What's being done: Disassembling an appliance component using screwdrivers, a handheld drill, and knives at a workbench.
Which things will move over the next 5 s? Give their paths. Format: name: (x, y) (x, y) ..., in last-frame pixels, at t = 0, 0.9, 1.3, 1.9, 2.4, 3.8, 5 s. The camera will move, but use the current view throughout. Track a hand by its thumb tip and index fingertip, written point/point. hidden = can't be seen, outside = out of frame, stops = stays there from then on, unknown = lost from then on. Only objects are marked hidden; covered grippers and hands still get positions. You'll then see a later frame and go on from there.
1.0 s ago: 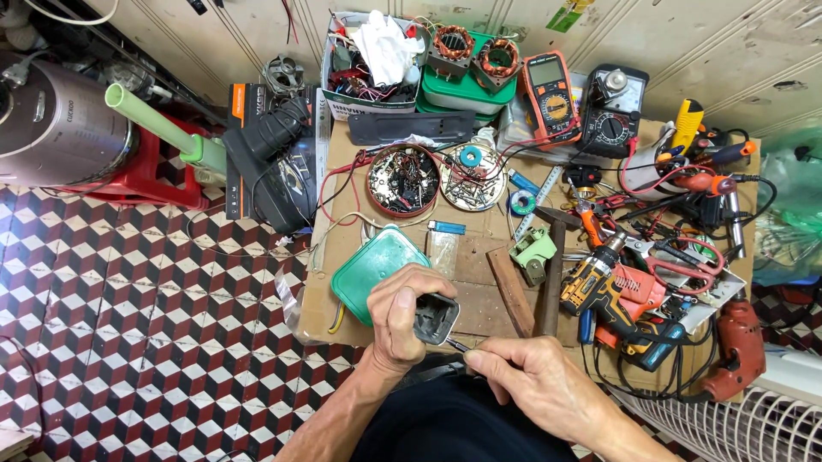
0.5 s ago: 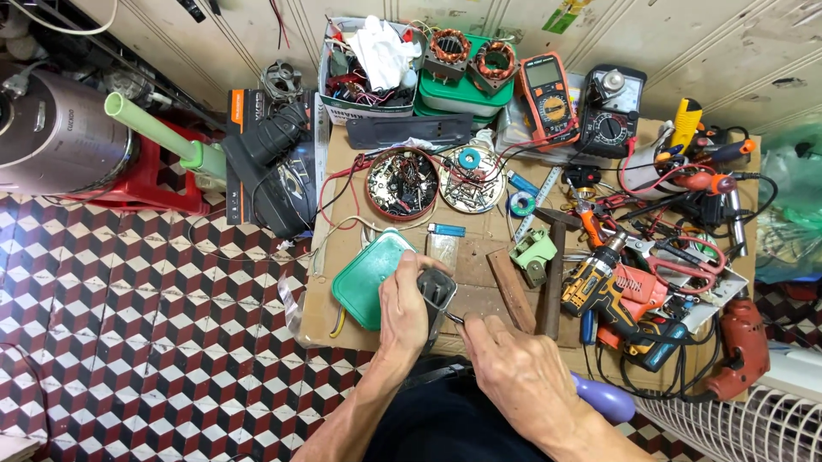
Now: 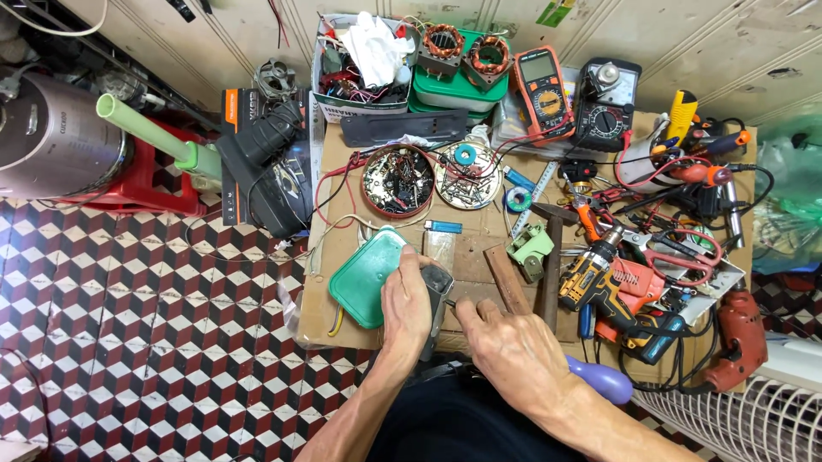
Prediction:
gray rectangular metal housing: (434, 295) (440, 293) (420, 287) (411, 291) (411, 298) (415, 308) (418, 310)
long screwdriver with purple handle: (546, 355) (499, 341) (532, 392) (501, 326) (497, 332) (523, 323) (536, 372)
left hand: (403, 248)/(437, 276) (409, 251)/(445, 273) (378, 226)/(427, 252) (364, 206)/(413, 235) (368, 211)/(419, 239) (390, 232)/(432, 272) (394, 256)/(438, 286)
right hand: (478, 329)/(476, 319) (463, 319)/(474, 346) (487, 326)/(487, 351) (497, 355)/(498, 310) (504, 349)/(495, 319) (528, 340)/(530, 304) (540, 386)/(529, 376)

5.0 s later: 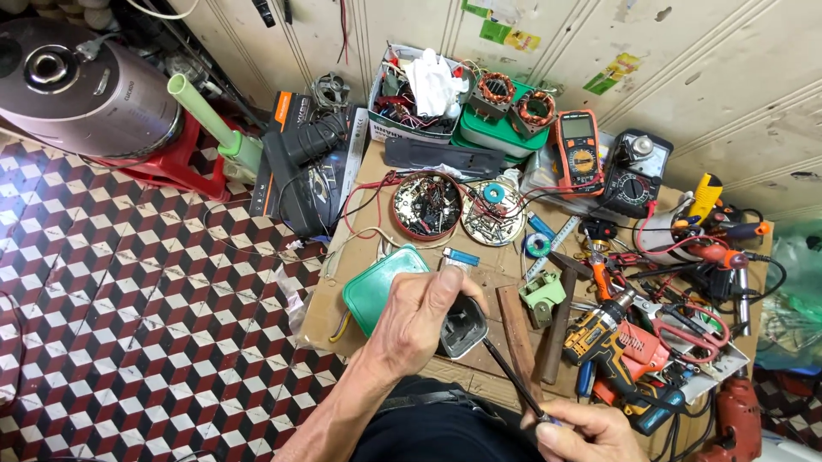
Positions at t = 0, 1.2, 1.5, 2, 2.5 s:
gray rectangular metal housing: (461, 326) (450, 309) (459, 323) (453, 311) (445, 325)
long screwdriver with purple handle: (542, 416) (534, 394) (539, 400) (540, 388) (552, 402)
left hand: (452, 269)/(479, 307) (432, 253)/(463, 295) (446, 271)/(471, 299) (430, 257)/(466, 300) (425, 255)/(462, 302)
right hand: (545, 431)/(535, 419) (520, 422)/(526, 389) (537, 404)/(533, 385) (537, 399)/(538, 381) (552, 401)/(532, 392)

